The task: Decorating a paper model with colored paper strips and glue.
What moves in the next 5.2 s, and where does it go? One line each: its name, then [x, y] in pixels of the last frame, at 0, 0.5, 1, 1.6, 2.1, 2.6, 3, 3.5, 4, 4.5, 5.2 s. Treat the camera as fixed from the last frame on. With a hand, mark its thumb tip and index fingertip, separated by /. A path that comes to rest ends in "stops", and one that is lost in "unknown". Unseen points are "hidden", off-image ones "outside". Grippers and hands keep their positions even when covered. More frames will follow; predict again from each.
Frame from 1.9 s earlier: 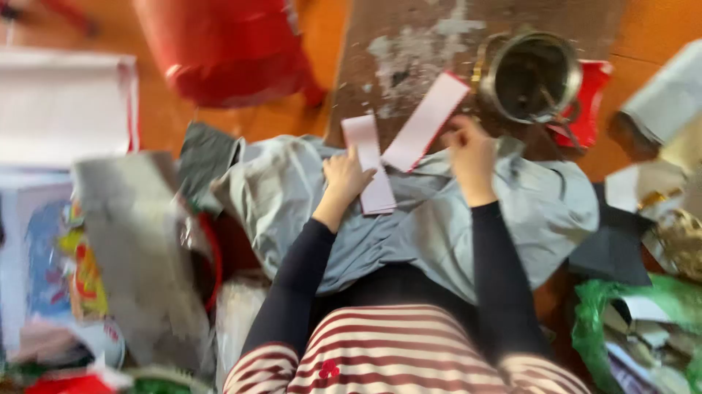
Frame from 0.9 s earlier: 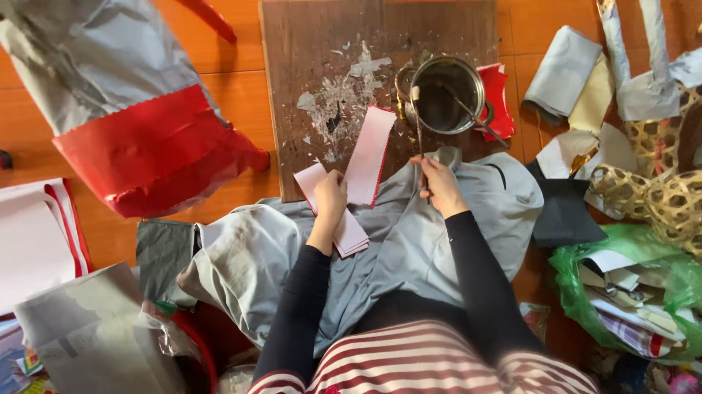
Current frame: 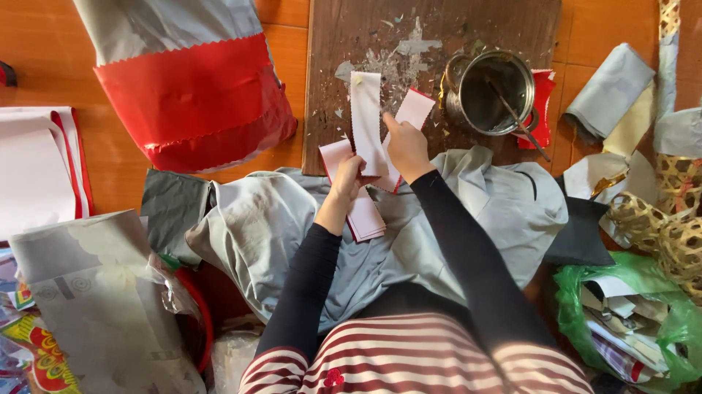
glue brush: [375, 101] [375, 191] [375, 105] [364, 87] [483, 120] [447, 81] stops
red paper strip with white back: [367, 123] [363, 118] [365, 118] [370, 107] [356, 127] [329, 182] [119, 54] [146, 39] [147, 29] [143, 23] [144, 35]
left hand: [362, 161]/[363, 158] [358, 156]/[366, 158] [360, 153]/[363, 155] [361, 165]/[365, 153] [348, 168]/[346, 162] [292, 207]/[286, 200] outside [60, 96]/[32, 44] [81, 90]/[69, 43] [59, 85]/[57, 35] [72, 139]/[51, 118]
right hand: [395, 136]/[383, 119] [403, 220]/[395, 204] [395, 141]/[389, 119] [385, 126]/[379, 108] [488, 141]/[478, 132] [360, 160]/[358, 151] outside/[263, 26] [257, 25]/[275, 63] [239, 33]/[235, 6] [257, 43]/[239, 29] [326, 98]/[322, 56]

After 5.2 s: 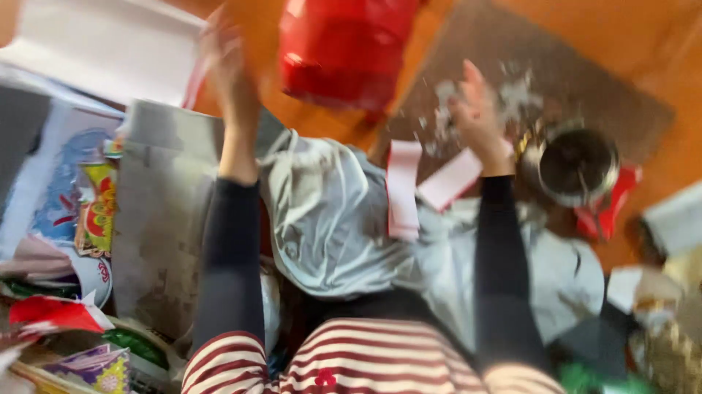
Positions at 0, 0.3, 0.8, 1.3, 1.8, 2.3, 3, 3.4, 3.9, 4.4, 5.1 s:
glue brush: [553, 143] [553, 143] [553, 143] [572, 182] [530, 166] [461, 152] [429, 230] [464, 169] [484, 142] [547, 170] [547, 170]
red paper strip with white back: [455, 177] [455, 177] [502, 172] [489, 157] [462, 155] [451, 159] [449, 152] [451, 151] [449, 153] [433, 171] [437, 184]
left hand: [244, 49]/[240, 27] [397, 162]/[397, 156] [443, 185]/[444, 170] [430, 174]/[431, 170] [428, 171]/[435, 169] [431, 184]/[435, 177] [428, 179]/[436, 180] [427, 176]/[432, 177] [428, 178]/[437, 178] [414, 190]/[426, 186] [421, 186]/[423, 178]
right hand: [453, 102]/[466, 66] [547, 172]/[562, 174] [571, 135]/[575, 123] [554, 216]/[584, 203] [527, 204]/[517, 197] [482, 183]/[479, 169] [453, 258]/[451, 246] [480, 210]/[480, 186] [493, 180]/[496, 156] [449, 213]/[454, 191] [428, 194]/[453, 157]

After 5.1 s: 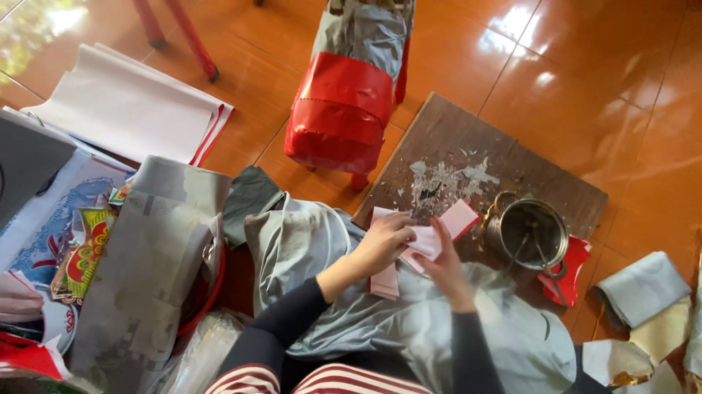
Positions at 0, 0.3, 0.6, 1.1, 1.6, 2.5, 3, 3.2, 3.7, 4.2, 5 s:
glue brush: [520, 246] [520, 246] [520, 246] [520, 246] [520, 246] [520, 246] [520, 246] [520, 246] [546, 236] [508, 223] [464, 214]
red paper strip with white back: [422, 241] [395, 179] [356, 25] [355, 46] [350, 52] [345, 47] [350, 54] stops
red paper strip with white back: [452, 223] [452, 223] [452, 223] [452, 223] [452, 223] [452, 223] [452, 223] [452, 223] [452, 223] [462, 215] [435, 198]
left hand: [409, 243]/[411, 236] [329, 156]/[328, 146] [274, 1]/[288, 18] [301, 26]/[306, 44] [301, 36]/[325, 48] [292, 53]/[309, 40] [239, 63]/[244, 53] [249, 141]/[253, 134] [401, 214]/[402, 208] [434, 243]/[427, 220] [412, 227]/[422, 222]
right hand: [414, 251]/[436, 219] [440, 184]/[439, 177] [431, 43]/[416, 47] [397, 62]/[393, 74] [388, 67]/[397, 42] [386, 74]/[395, 44] [411, 120]/[404, 106] [468, 199]/[463, 192] [542, 261]/[554, 249] [506, 254]/[509, 249] [481, 246]/[482, 233]

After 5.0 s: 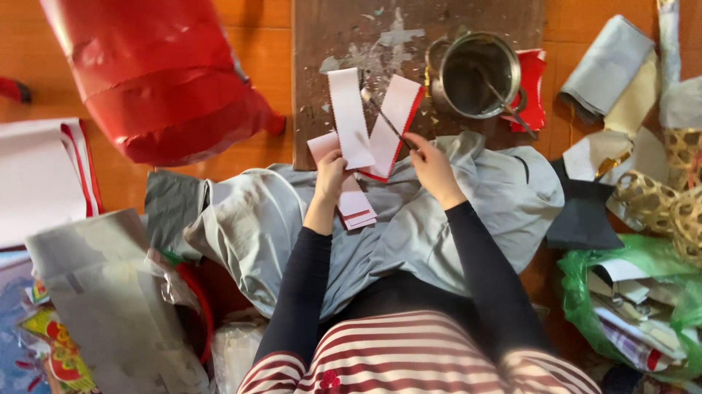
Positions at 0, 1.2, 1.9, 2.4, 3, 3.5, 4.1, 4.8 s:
glue brush: [386, 118] [392, 154] [461, 78] [476, 98] stops
red paper strip with white back: [350, 118] [349, 119] [342, 113] [332, 107] stops
left hand: [345, 160]/[352, 149] [344, 151]/[354, 147] [337, 171]/[325, 158] [430, 290]/[440, 281] [375, 211]/[382, 204] [361, 190]/[368, 188] [355, 195]/[363, 192] [411, 212]/[420, 194]
right hand: [412, 148]/[407, 133] [421, 194]/[410, 169] [475, 122]/[476, 103] [516, 184]/[541, 173] [551, 177]/[557, 178] [641, 309]/[639, 314] [643, 301]/[647, 307] [589, 253]/[591, 224]

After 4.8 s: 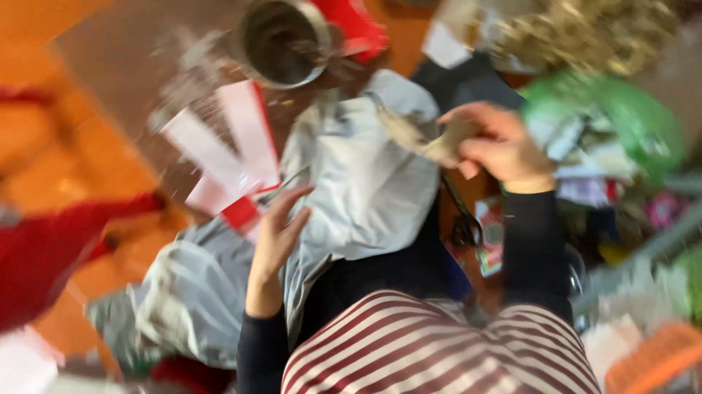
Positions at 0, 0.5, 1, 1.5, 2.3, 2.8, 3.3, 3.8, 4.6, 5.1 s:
folded brown paper: [426, 140] [236, 213] [218, 226] [239, 244] [227, 242] [218, 238] [197, 235] [202, 226] [215, 200] [277, 156]
left hand: [307, 209]/[306, 188] [239, 205]/[237, 191] [235, 219]/[231, 204] [244, 231]/[241, 211] [226, 236]/[222, 214] [215, 248]/[214, 222] [215, 243]/[210, 221] [251, 225]/[213, 207] [229, 212]/[226, 199] [255, 173]/[256, 148]
right hand: [463, 148]/[446, 122] [261, 187]/[253, 173] [250, 220]/[240, 206] [260, 223]/[254, 214] [265, 215]/[258, 205] [268, 210]/[260, 206] [251, 226]/[242, 208] [251, 224]/[241, 205] [279, 217]/[282, 203] [292, 184]/[291, 125]

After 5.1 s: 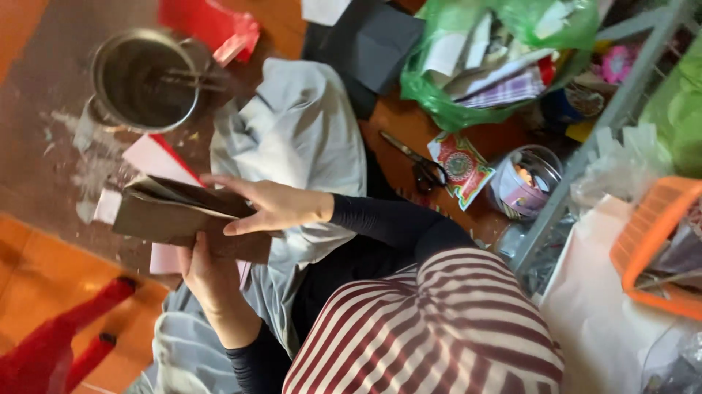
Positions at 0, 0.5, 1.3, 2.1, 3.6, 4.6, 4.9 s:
folded brown paper: [192, 221] [238, 183] [413, 198] stops
beige printed paper scrap: hidden hidden hidden hidden [496, 67] [458, 93] [427, 107]
left hand: [196, 235]/[188, 209] [219, 220]/[241, 167] [352, 247]/[357, 229] [344, 241]/[350, 220] [345, 239]/[351, 221] [343, 237]/[348, 219] [340, 223]/[345, 201]
right hand: [229, 235]/[204, 176] [267, 218]/[243, 178] [427, 144]/[423, 138] [506, 45]/[515, 36] [548, 40]/[548, 41] [514, 68]/[506, 62] [435, 99]/[444, 112]

